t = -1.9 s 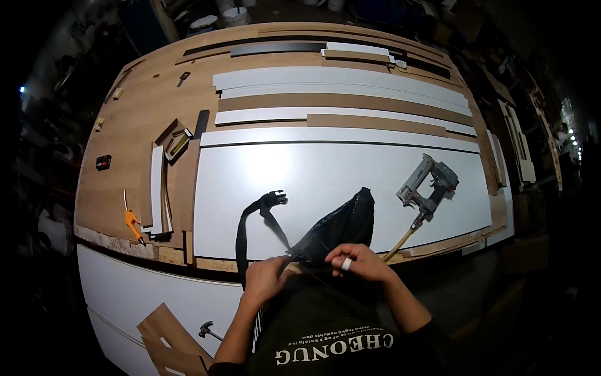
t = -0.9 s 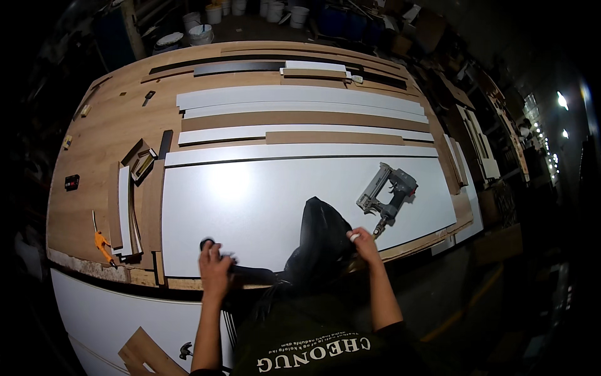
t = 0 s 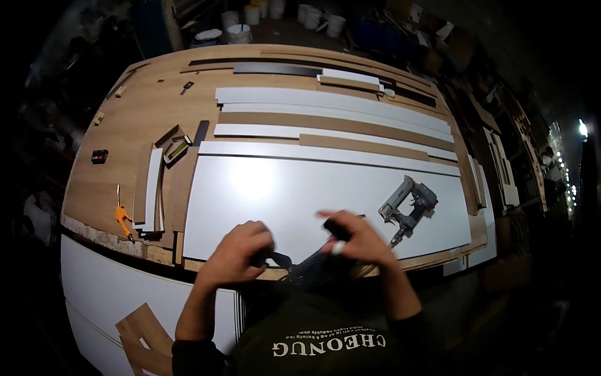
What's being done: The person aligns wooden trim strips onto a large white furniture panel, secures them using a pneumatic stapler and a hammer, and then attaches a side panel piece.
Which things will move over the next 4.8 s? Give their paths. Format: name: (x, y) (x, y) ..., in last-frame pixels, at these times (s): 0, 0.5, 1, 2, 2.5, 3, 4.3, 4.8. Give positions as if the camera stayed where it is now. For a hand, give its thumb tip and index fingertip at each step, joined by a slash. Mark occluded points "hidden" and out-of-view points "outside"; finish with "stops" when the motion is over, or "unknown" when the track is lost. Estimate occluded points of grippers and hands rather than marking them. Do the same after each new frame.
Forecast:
black waist bag with strap: (324, 260) (323, 241) (323, 240) (326, 240) (326, 236) (364, 256) hidden hidden
left hand: (262, 264)/(266, 251) (277, 271)/(265, 235) (281, 295)/(283, 281) (283, 256)/(280, 247) (302, 246)/(302, 235) (320, 281)/(326, 266) (403, 340)/(397, 340) (417, 337)/(411, 339)
right hand: (327, 249)/(322, 213) (301, 263)/(285, 248) (297, 257)/(290, 246) (289, 265)/(290, 253) (305, 258)/(307, 238) (426, 285)/(406, 277) outside outside

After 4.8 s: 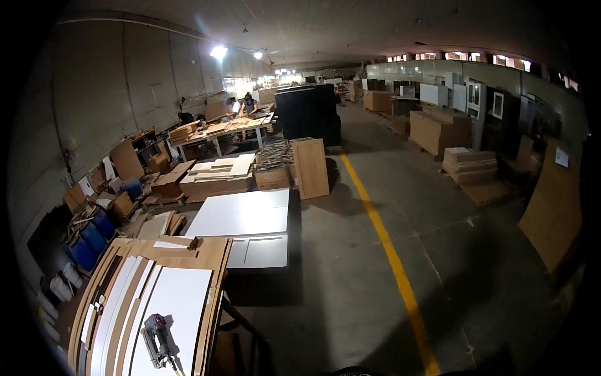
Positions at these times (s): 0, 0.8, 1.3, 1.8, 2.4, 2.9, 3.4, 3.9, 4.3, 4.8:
black waist bag with strap: hidden hidden (392, 358) outside outside outside (350, 362) outside outside outside
left hand: (291, 348)/(294, 352) (291, 356)/(295, 361) outside outside outside outside outside outside outside outside
right hand: (419, 350)/(416, 353) (333, 353)/(331, 348) (401, 324)/(396, 323) outside (335, 375)/outside (349, 366)/(337, 375) (338, 361)/(333, 358) outside outside outside

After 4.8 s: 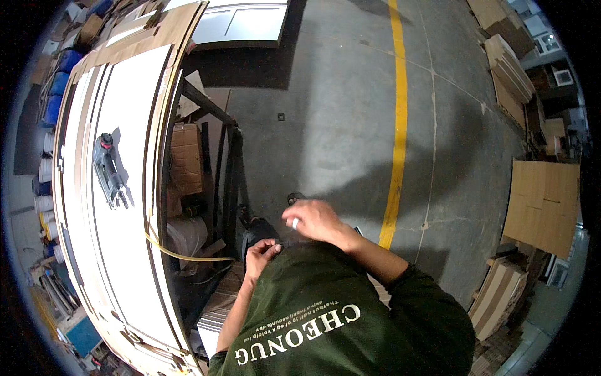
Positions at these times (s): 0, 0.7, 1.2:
black waist bag with strap: (285, 241) (367, 214) (422, 227)
left hand: (279, 246)/(276, 245) (243, 246)/(243, 238) (227, 248)/(232, 243)
right hand: (287, 225)/(287, 219) (361, 186)/(353, 184) (456, 194)/(441, 201)

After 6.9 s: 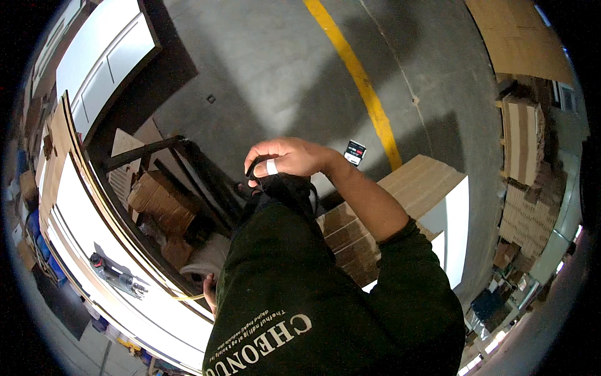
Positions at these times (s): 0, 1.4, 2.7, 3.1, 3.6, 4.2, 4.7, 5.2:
black waist bag with strap: (286, 188) (328, 178) (257, 333) (277, 332) (258, 292) (237, 241) (245, 240) (257, 246)
left hand: (204, 278)/(207, 274) (203, 282)/(205, 277) (213, 352)/(217, 350) (231, 356)/(232, 351) (205, 249)/(209, 249) (231, 239)/(226, 227) (231, 233)/(224, 224) (222, 235)/(227, 225)
right hand: (255, 173)/(249, 175) (343, 117)/(316, 128) (292, 105)/(291, 124) (235, 97)/(241, 116) (233, 170)/(238, 174) (244, 253)/(232, 226) (253, 254)/(233, 228) (264, 252)/(248, 237)

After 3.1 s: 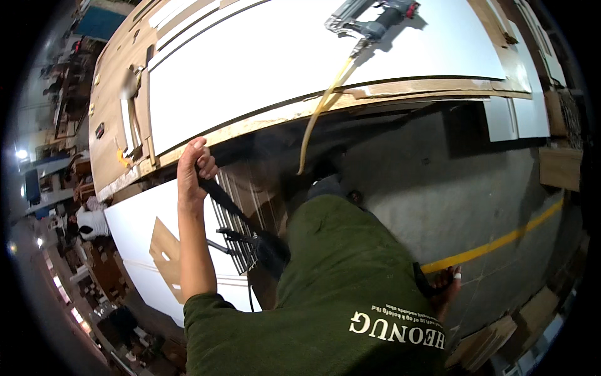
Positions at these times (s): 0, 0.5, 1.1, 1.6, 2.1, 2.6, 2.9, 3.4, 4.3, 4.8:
black waist bag with strap: (269, 252) (319, 232) (362, 212) (358, 217) (351, 229) (344, 241) (342, 240) (328, 231) (310, 189) (327, 181)
left hand: (199, 142)/(204, 141) (367, 173)/(363, 176) (368, 208)/(375, 202) (371, 207)/(370, 190) (379, 207)/(366, 190) (313, 231)/(331, 213) (309, 225)/(323, 219) (277, 227)/(273, 213) (263, 184)/(258, 184) (332, 189)/(338, 181)
right hand: (460, 268)/(451, 268) (411, 224)/(407, 227) (354, 221)/(372, 206) (350, 228)/(369, 206) (341, 232)/(351, 211) (366, 271)/(383, 261) (350, 295)/(364, 285) (380, 276)/(385, 265) (400, 221)/(399, 232) (358, 263)/(354, 255)

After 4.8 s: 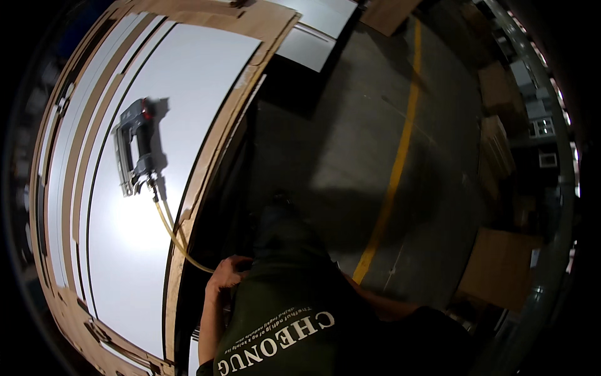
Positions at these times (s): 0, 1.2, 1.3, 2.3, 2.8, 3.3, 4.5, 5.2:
black waist bag with strap: (246, 267) (236, 254) (232, 256) hidden hidden hidden hidden hidden
gray pneumatic stapler: (135, 146) (135, 146) (135, 146) (135, 146) (135, 146) (142, 147) (128, 291) (134, 295)
left hand: (251, 273)/(250, 261) (232, 264)/(235, 250) (229, 267)/(231, 254) (235, 298)/(230, 288) (235, 270)/(227, 261) (198, 216)/(189, 215) unknown
right hand: (330, 276)/(325, 272) (312, 248)/(315, 251) (309, 247)/(313, 249) (265, 186)/(264, 179) (228, 115)/(227, 114) (164, 157)/(166, 146) (148, 272)/(147, 268) (155, 273)/(155, 270)

